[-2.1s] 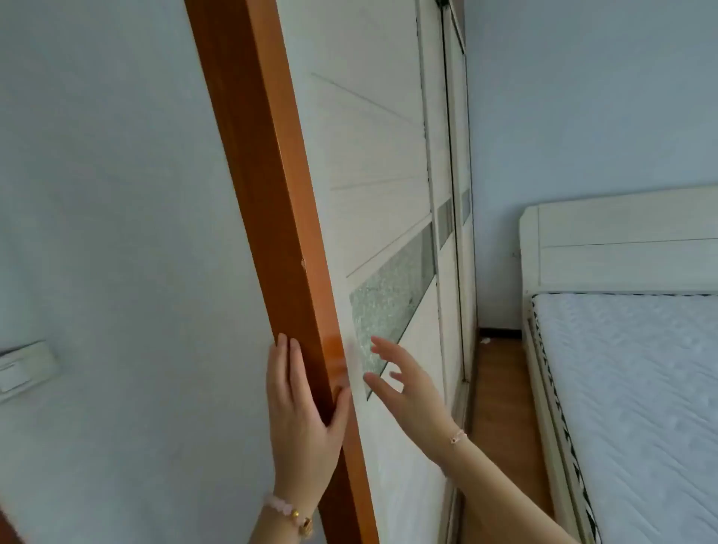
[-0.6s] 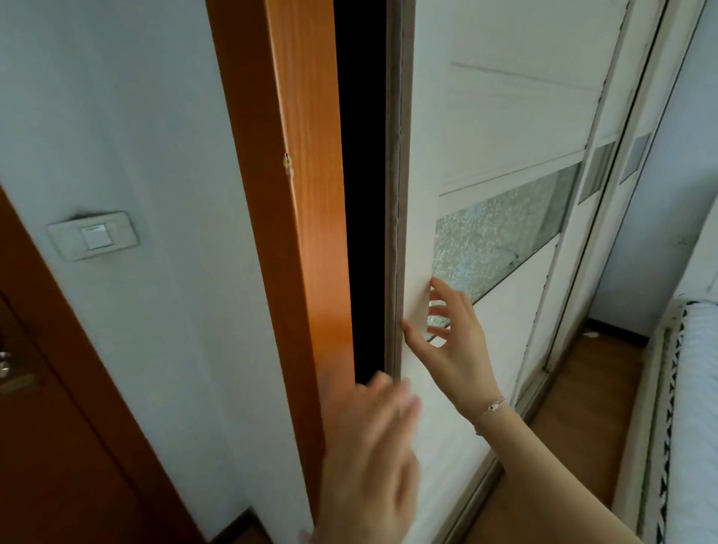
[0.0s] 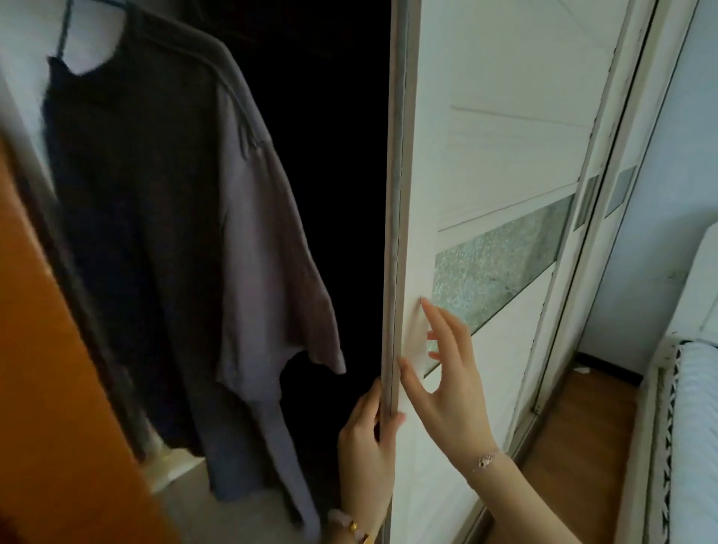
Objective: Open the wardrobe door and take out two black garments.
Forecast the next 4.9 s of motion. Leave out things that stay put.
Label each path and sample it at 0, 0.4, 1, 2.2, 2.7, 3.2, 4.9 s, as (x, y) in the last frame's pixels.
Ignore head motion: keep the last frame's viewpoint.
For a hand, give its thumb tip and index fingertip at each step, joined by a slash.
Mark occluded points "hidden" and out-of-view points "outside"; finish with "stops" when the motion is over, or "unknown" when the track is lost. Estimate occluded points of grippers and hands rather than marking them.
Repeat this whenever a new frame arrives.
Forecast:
white sliding wardrobe door: (494, 258) (544, 222) (573, 215) (584, 200) (567, 177) hidden hidden
black logo T-shirt on blue hanger: hidden hidden (439, 190) (439, 190) (439, 190) (408, 185) (480, 372)
black trousers on purple hanger: hidden (382, 206) (382, 206) (382, 206) (382, 206) (338, 205) (431, 454)
left hand: (415, 413)/(396, 370) (480, 356)/(454, 325) (509, 319)/(497, 302) (547, 285)/(519, 284) (477, 189)/(484, 177) (398, 74)/(366, 73) (489, 397)/(445, 373)
right hand: (400, 355)/(422, 297) (463, 309)/(475, 260) (506, 279)/(520, 235) (537, 242)/(542, 216) (474, 163)/(474, 140) (406, 95)/(398, 97) (464, 347)/(454, 347)

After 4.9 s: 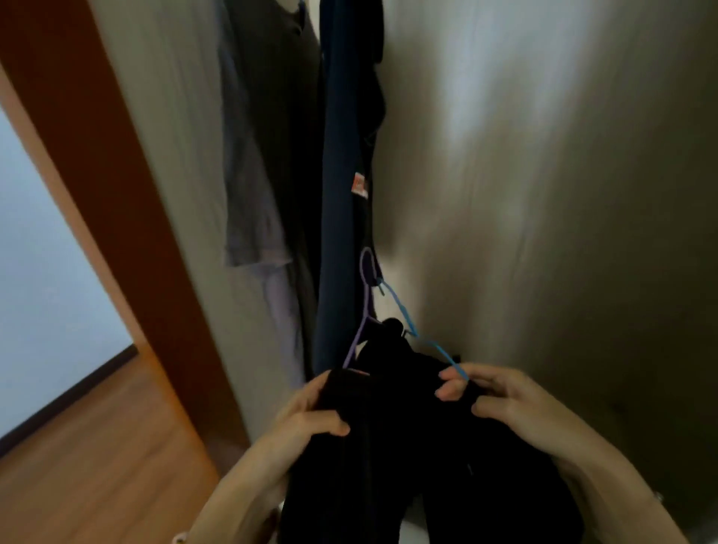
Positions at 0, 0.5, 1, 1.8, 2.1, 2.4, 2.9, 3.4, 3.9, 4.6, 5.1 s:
black logo T-shirt on blue hanger: (494, 477) (324, 510) (62, 487) outside outside hidden hidden hidden hidden hidden hidden
black trousers on purple hanger: (353, 454) outside outside outside outside hidden hidden hidden hidden hidden hidden
right hand: (478, 416)/(440, 389) (261, 471)/(216, 470) outside outside outside unknown

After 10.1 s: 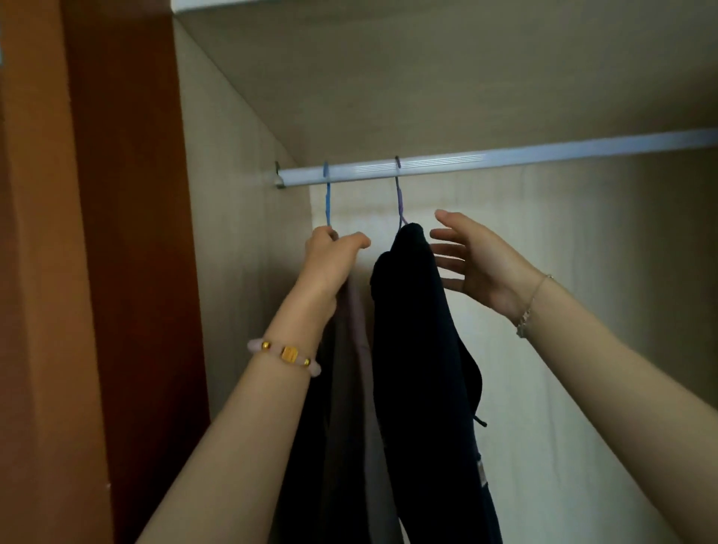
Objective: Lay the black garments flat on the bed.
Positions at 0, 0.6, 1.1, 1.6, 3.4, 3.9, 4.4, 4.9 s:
gray cat T-shirt on blue hanger: (342, 415) (334, 390) (327, 360) (351, 407) hidden hidden hidden hidden
dark navy shorts on purple hanger: (426, 393) (414, 367) (436, 340) (455, 403) hidden hidden hidden hidden
left hand: (369, 237)/(350, 236) (347, 256)/(344, 248) (350, 212)/(345, 213) (366, 273)/(364, 276) unknown
right hand: (428, 218)/(421, 233) (411, 251)/(411, 244) (427, 204)/(427, 197) (440, 286)/(437, 286) unknown

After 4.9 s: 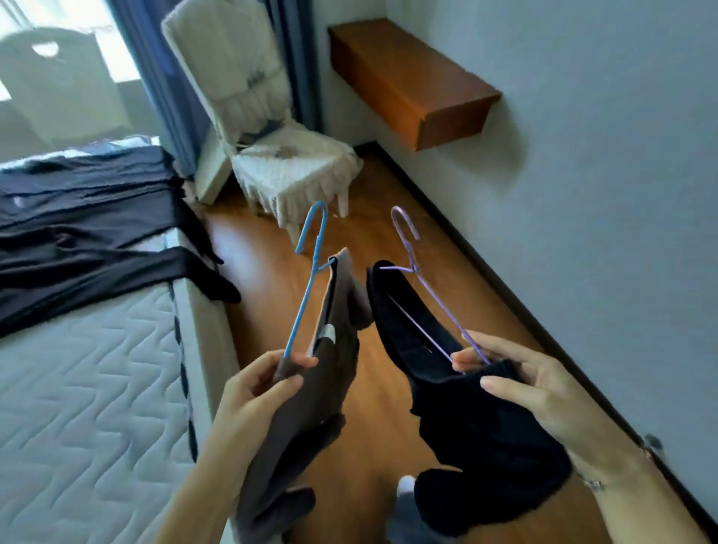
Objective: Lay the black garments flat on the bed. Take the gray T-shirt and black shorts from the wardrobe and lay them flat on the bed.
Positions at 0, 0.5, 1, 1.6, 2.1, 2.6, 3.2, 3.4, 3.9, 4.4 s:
gray cat T-shirt on blue hanger: (303, 409) (247, 464) (167, 474) (116, 523) outside (144, 510) (144, 510) (136, 508) (116, 512) (114, 529)
dark navy shorts on purple hanger: (482, 426) (376, 309) (208, 296) (52, 318) (39, 357) (50, 366) stops
left hand: (306, 376)/(319, 363) (200, 393)/(203, 374) outside/(2, 449) outside outside outside (198, 498)/(198, 509) (198, 491)/(198, 506) (194, 484)/(203, 485) outside
right hand: (483, 384)/(460, 341) (339, 277)/(306, 261) (124, 256)/(80, 261) outside outside outside (150, 403)/(146, 413) (170, 399)/(161, 406) (193, 392)/(186, 385) (194, 392)/(188, 379)

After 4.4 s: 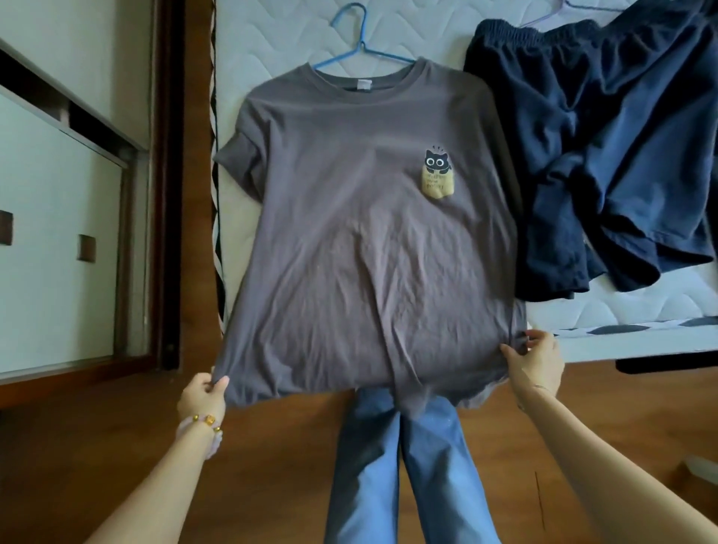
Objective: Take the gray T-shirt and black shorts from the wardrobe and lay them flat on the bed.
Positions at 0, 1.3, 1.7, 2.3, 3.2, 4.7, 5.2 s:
gray cat T-shirt on blue hanger: (376, 230) (382, 233) (378, 215) (379, 211) (353, 172) (340, 163) (346, 185)
left hand: (223, 380)/(219, 391) (275, 234)/(276, 224) (254, 119)/(241, 109) (250, 105)/(247, 116) (194, 89)/(194, 95) (177, 115)/(184, 115) (147, 102)/(130, 83)
right hand: (502, 348)/(525, 339) (496, 177)/(487, 169) (471, 85)/(467, 70) (471, 80)/(476, 79) (426, 36)/(428, 21) (355, 102)/(351, 76) (361, 97)/(353, 71)

